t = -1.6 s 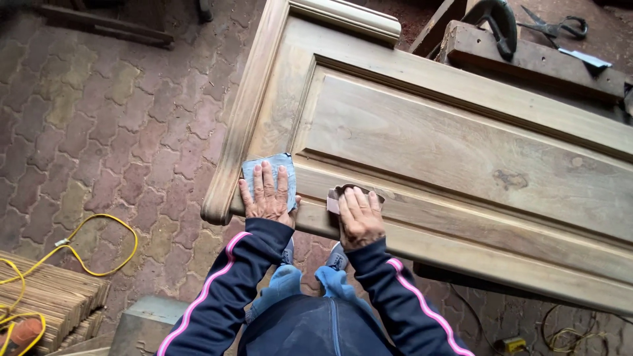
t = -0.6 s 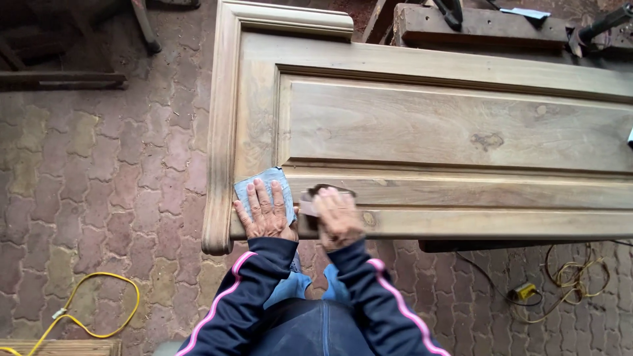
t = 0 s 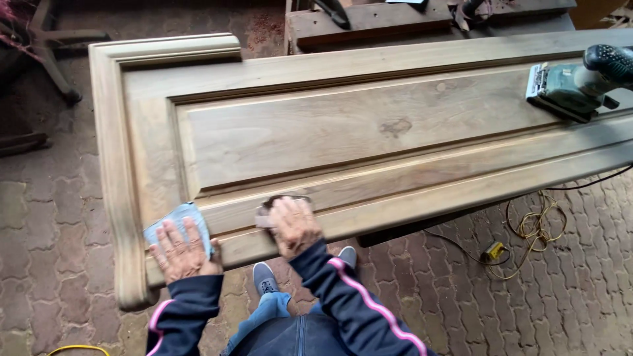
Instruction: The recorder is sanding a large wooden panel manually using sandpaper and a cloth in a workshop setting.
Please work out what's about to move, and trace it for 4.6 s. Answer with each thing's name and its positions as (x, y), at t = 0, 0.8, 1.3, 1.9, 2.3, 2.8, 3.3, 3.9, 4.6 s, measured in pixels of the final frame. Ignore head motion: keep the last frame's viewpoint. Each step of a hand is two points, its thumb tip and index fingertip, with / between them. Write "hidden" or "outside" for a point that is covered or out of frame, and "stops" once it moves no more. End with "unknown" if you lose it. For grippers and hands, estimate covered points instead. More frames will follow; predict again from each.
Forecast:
folded light blue cloth: (179, 233) (323, 192) (292, 205) (289, 207) (289, 204) (288, 206) (282, 217) (278, 215) (274, 218)
folded brown sandpaper: (281, 210) (426, 165) (469, 159) (436, 164) (482, 159) (464, 158) (454, 164) (410, 181) (365, 191)
left hand: (215, 239)/(185, 219) (349, 201)/(323, 182) (320, 206)/(287, 195) (317, 208)/(285, 197) (317, 206)/(286, 196) (316, 207)/(285, 196) (309, 212)/(281, 203) (308, 211)/(279, 202) (305, 213)/(274, 203)
right hand: (274, 226)/(267, 209) (429, 173)/(428, 160) (468, 168)/(464, 158) (436, 174)/(429, 163) (480, 161)/(475, 163) (463, 166)/(460, 157) (449, 174)/(439, 172) (412, 191)/(401, 183) (362, 207)/(355, 193)

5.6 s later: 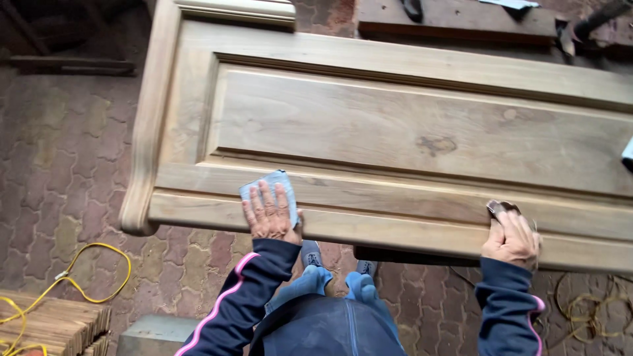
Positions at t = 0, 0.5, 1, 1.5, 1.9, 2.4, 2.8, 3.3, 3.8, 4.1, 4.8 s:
folded light blue cloth: (270, 198) (242, 190) (473, 221) (319, 199) (314, 199) (313, 199) (314, 196) stops
folded brown sandpaper: (506, 214) (457, 217) (553, 219) (436, 196) (530, 215) (467, 201) (430, 192) (494, 195) (543, 209) (428, 176) (409, 196)
left hand: (298, 209)/(275, 185) (278, 203)/(253, 179) (476, 255)/(485, 214) (348, 200)/(321, 184) (347, 202)/(319, 185) (344, 202)/(317, 185) (345, 199)/(318, 181) stops
right hand: (493, 218)/(492, 209) (450, 225)/(447, 213) (540, 227)/(549, 215) (448, 207)/(430, 195) (540, 224)/(520, 216) (476, 223)/(460, 200) (436, 204)/(417, 193) (498, 206)/(484, 195) (548, 216)/(531, 205) (439, 192)/(422, 180) (414, 214)/(401, 197)

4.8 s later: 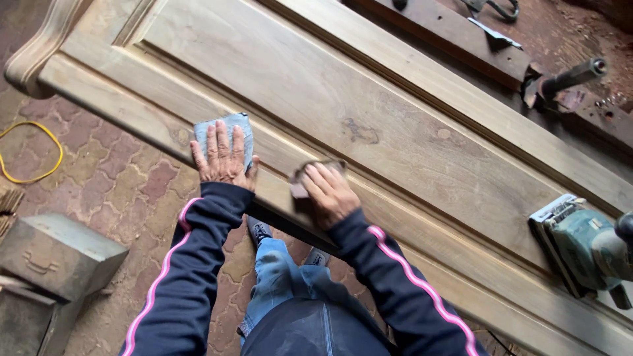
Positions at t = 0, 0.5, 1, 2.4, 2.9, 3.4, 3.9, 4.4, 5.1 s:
folded light blue cloth: (225, 141) (226, 138) (442, 258) (229, 173) (227, 183) (208, 186) (203, 227) (195, 249) (45, 252)
folded brown sandpaper: (315, 178) (362, 206) (515, 287) (419, 256) (361, 230) (263, 182) (215, 158) (269, 223) (36, 170)
left hand: (257, 157)/(238, 127) (257, 158)/(238, 127) (443, 297)/(457, 256) (258, 189)/(239, 160) (256, 199)/(230, 170) (234, 204)/(207, 178) (207, 239)/(202, 236) (199, 261)/(210, 252) (43, 266)/(52, 253)
right hand: (315, 198)/(306, 175) (352, 220)/(355, 199) (496, 289)/(509, 279) (417, 273)/(415, 250) (365, 245)/(352, 228) (272, 196)/(254, 181) (221, 171)/(205, 162) (278, 235)/(258, 224) (49, 189)/(24, 175)

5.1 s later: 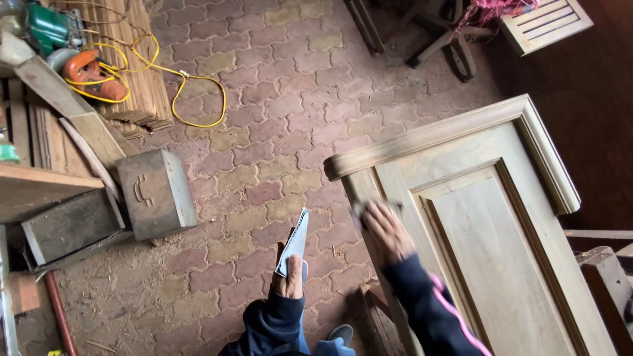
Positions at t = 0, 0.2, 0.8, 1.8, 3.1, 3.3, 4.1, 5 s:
folded light blue cloth: (294, 243) (283, 229) (317, 129) (366, 119) (385, 125) (400, 153) (440, 258) (437, 260)
folded brown sandpaper: (375, 215) (378, 227) (429, 330) (390, 147) (453, 282) (441, 244) outside outside
left hand: (295, 259)/(290, 242) (281, 243)/(278, 228) (325, 146)/(322, 119) (372, 136)/(374, 120) (389, 152)/(398, 123) (403, 182)/(411, 154) (442, 285)/(448, 254) (436, 282)/(445, 255)
right hand: (366, 230)/(366, 212) (370, 241)/(369, 224) (424, 336)/(421, 316) (375, 166)/(380, 149) (443, 287)/(452, 273) (432, 255)/(441, 240) outside outside

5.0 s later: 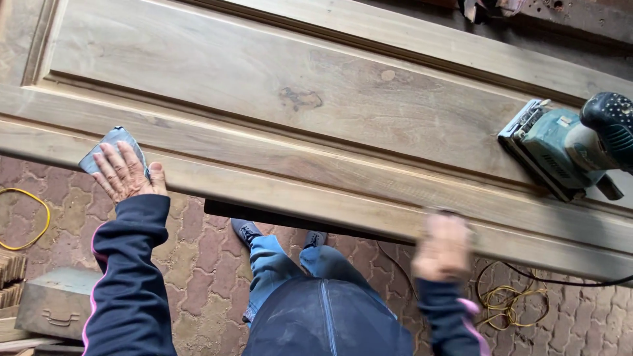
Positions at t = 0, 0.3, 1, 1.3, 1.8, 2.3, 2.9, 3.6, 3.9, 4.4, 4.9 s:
folded light blue cloth: (115, 155) (117, 155) (119, 157) (122, 160) (149, 170) (461, 248) (466, 245) (305, 191) (311, 192) (308, 186) (306, 186)
folded brown sandpaper: (446, 225) (422, 229) (401, 227) (496, 245) (511, 249) (558, 244) (561, 237) (486, 242) (497, 247) (474, 235) (423, 223)
left hand: (160, 165)/(121, 143) (161, 166)/(123, 142) (160, 168)/(121, 145) (163, 170)/(124, 148) (185, 182)/(152, 158) (440, 278)/(467, 246) (458, 263)/(480, 238) (335, 202)/(318, 177) stops
right hand: (432, 228)/(427, 223) (413, 239)/(404, 226) (392, 238)/(392, 221) (478, 253)/(482, 238) (483, 254)/(488, 240) (540, 251)/(549, 239) (538, 246)/(551, 232) (475, 258)/(475, 235) (481, 263)/(482, 241) (463, 245)/(457, 227) (423, 240)/(422, 215)

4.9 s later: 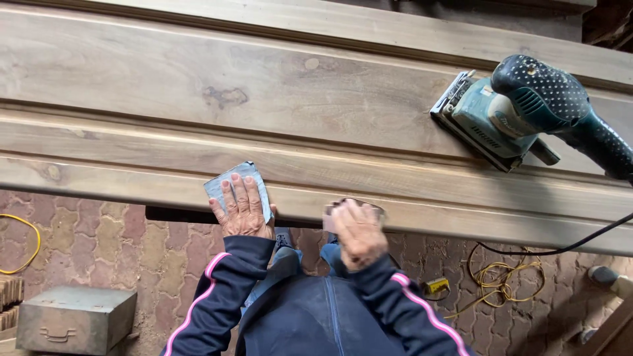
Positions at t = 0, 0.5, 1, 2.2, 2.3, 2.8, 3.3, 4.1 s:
folded brown sandpaper: (351, 216) (356, 215) (394, 220) (487, 226) (508, 229) (427, 228) (482, 218) (501, 231)
right hand: (354, 232)/(348, 208) (356, 230)/(348, 211) (396, 228)/(392, 222) (465, 234)/(460, 230) (490, 234)/(495, 228) (436, 233)/(434, 223) (476, 224)/(470, 216) (479, 238)/(476, 231)

